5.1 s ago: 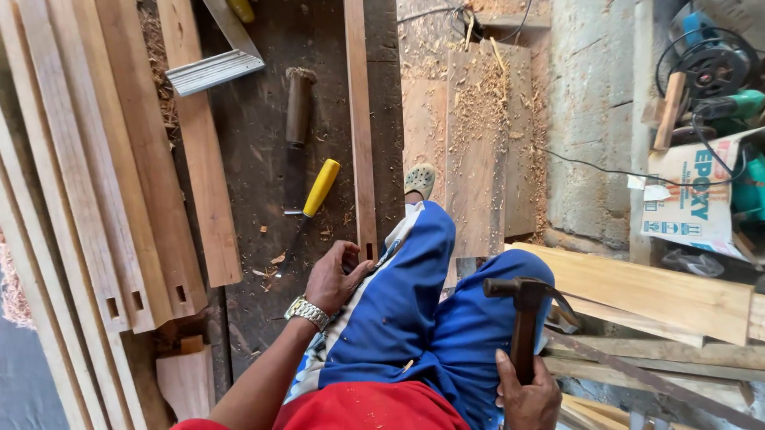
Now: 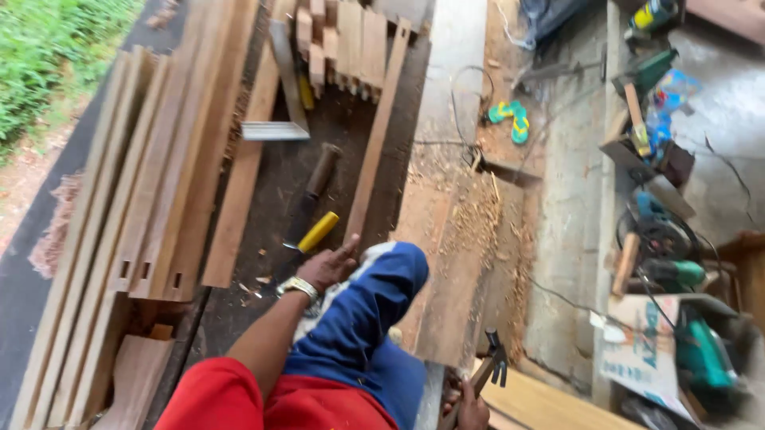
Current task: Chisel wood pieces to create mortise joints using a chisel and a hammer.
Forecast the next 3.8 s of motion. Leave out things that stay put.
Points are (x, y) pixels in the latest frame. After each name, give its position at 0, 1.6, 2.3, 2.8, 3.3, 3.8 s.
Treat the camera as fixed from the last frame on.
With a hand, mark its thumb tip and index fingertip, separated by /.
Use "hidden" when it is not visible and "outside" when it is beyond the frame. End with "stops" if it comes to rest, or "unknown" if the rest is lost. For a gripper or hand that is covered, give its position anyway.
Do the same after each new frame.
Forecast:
claw hammer: (484, 373) hidden (427, 385) (431, 381) (429, 360) (380, 342)
wooden-handled chisel: (314, 191) (314, 191) (314, 191) (306, 173) (298, 194) (332, 324)
left hand: (353, 261)/(356, 233) (320, 243)/(326, 230) (322, 195)/(313, 178) (327, 179)/(314, 158) (336, 192)/(332, 182) (337, 326)/(342, 305)

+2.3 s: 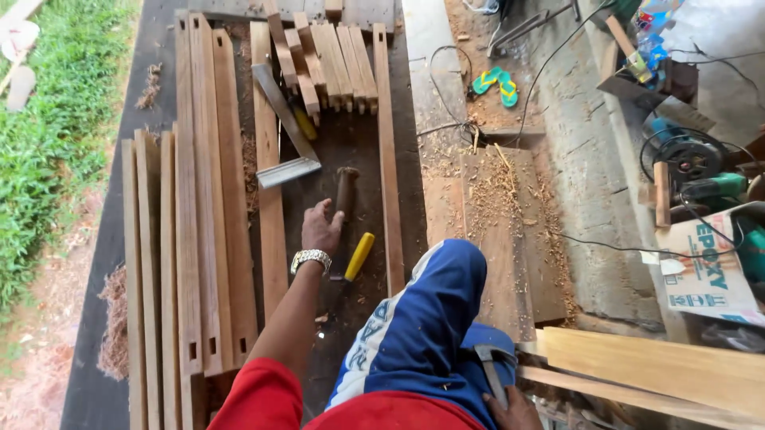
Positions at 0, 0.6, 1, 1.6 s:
claw hammer: (491, 373) (494, 367) (492, 345) (442, 340)
wooden-handled chisel: (344, 201) (329, 194) (339, 211) (403, 331)
left hand: (342, 214)/(328, 201) (345, 196)/(327, 180) (366, 203)/(358, 195) (402, 334)/(399, 312)
right hand: (484, 397)/(501, 389) (488, 395)/(508, 387) (476, 378)/(495, 365) (444, 382)/(458, 372)

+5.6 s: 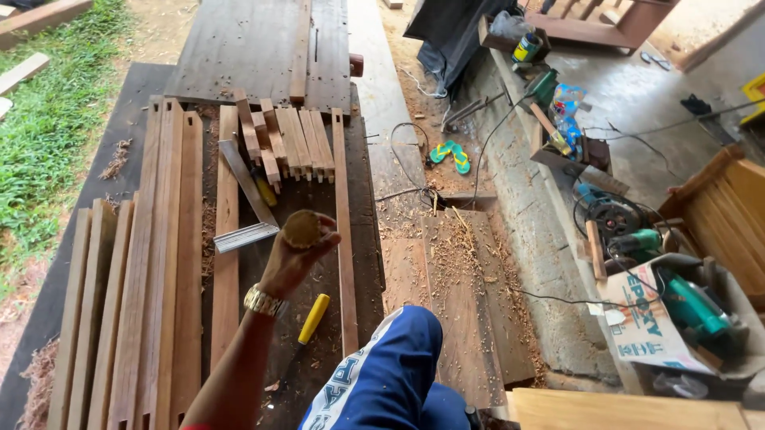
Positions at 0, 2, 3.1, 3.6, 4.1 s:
wooden-handled chisel: (304, 236) (340, 201) (343, 195) (346, 192) (349, 199)
left hand: (335, 239)/(329, 227) (361, 193)/(356, 197) (363, 189)/(359, 192) (368, 188)/(362, 194) (372, 197)/(365, 194)

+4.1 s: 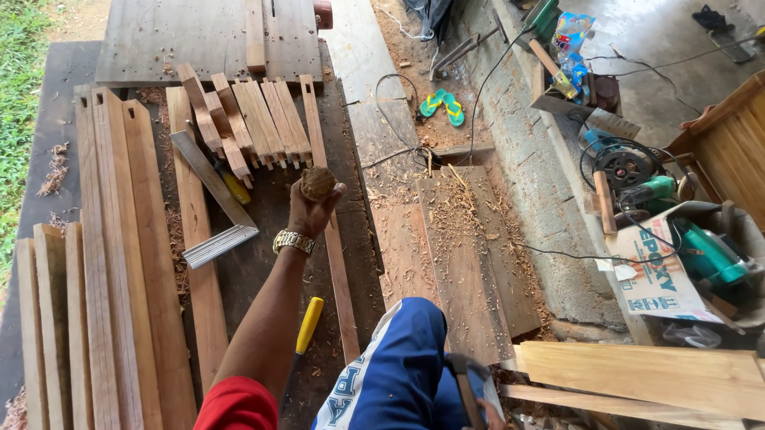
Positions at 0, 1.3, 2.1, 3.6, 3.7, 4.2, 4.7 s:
claw hammer: hidden (348, 201) (363, 204) (357, 216) (362, 216) (395, 205) (364, 233)
wooden-handled chisel: (318, 191) (319, 199) (325, 195) (321, 204) (321, 203) (325, 213) (323, 212)
left hand: (345, 186)/(336, 182) (332, 183)/(331, 172) (318, 173)/(330, 170) (342, 201)/(335, 191) (339, 193)/(337, 192) (349, 214)/(343, 207) (340, 206)/(339, 200)

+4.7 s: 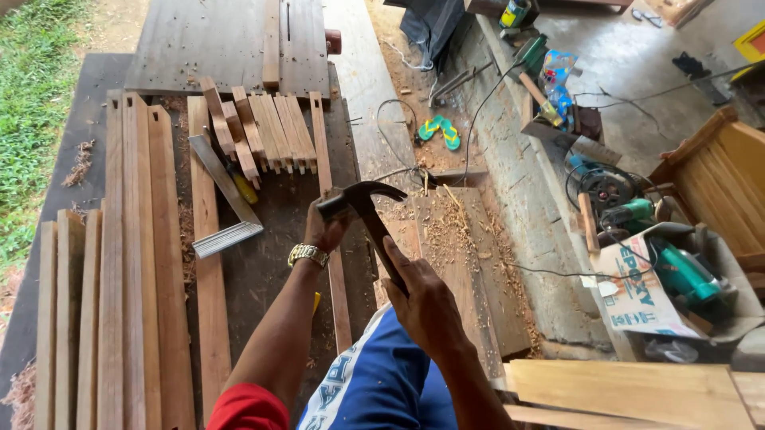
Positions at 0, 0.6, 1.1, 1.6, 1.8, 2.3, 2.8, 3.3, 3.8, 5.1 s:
claw hammer: (372, 223) (407, 210) (369, 244) (407, 232) (359, 258) (399, 254) (363, 280) (387, 277) (390, 288) (416, 305)
wooden-handled chisel: (332, 215) (337, 227) (329, 234) (340, 242) (334, 247) (341, 251) (337, 265) (340, 265) (347, 284) (337, 269)
left hand: (348, 210)/(348, 205) (359, 230)/(352, 225) (350, 223)/(346, 223) (361, 244)/(357, 232) (346, 235)/(345, 224) (361, 252)/(354, 247) (358, 261)/(352, 251) (361, 262)/(355, 251) (371, 281)/(362, 265) (342, 258)/(346, 253)
right hand: (385, 284)/(391, 237) (398, 283)/(424, 237) (383, 307)/(388, 259) (397, 299)/(420, 258) (376, 313)/(382, 269) (404, 325)/(421, 276) (383, 333)/(388, 287) (400, 347)/(409, 298) (401, 351)/(413, 312) (425, 375)/(439, 329)

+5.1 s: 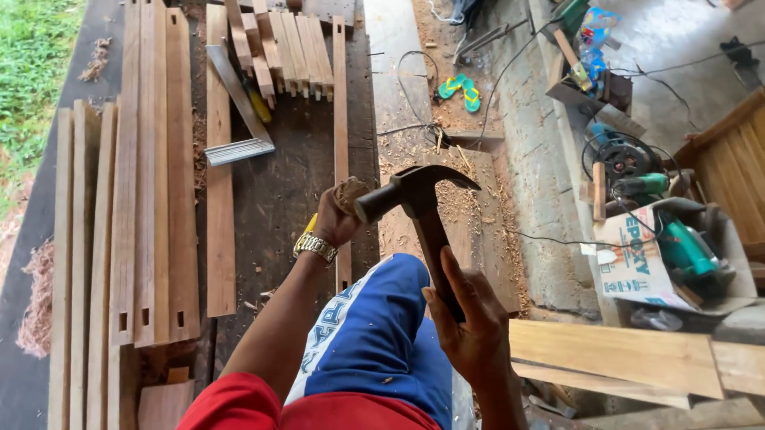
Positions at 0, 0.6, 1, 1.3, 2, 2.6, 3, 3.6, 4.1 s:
claw hammer: (428, 227) (439, 223) (382, 227) (380, 231) (411, 244) (407, 243) (436, 265) (396, 264) (416, 282)
wooden-handled chisel: (348, 199) (345, 212) (347, 223) (340, 212) (347, 237) (347, 234) (345, 240) (352, 244) (348, 245)
left hand: (354, 189)/(359, 184) (373, 217)/(368, 203) (367, 221)/(363, 213) (362, 213)/(363, 198) (373, 234)/(368, 221) (372, 233)/(368, 221) (363, 238)/(367, 224) (374, 245)/(371, 230) (356, 241)/(363, 236)
right hand: (427, 294)/(449, 249) (434, 292)/(462, 246) (396, 283)/(406, 242) (395, 297)/(402, 250) (409, 302)/(428, 266) (412, 311)/(428, 265) (425, 324)/(453, 285) (408, 328)/(416, 284) (413, 337)/(430, 302)

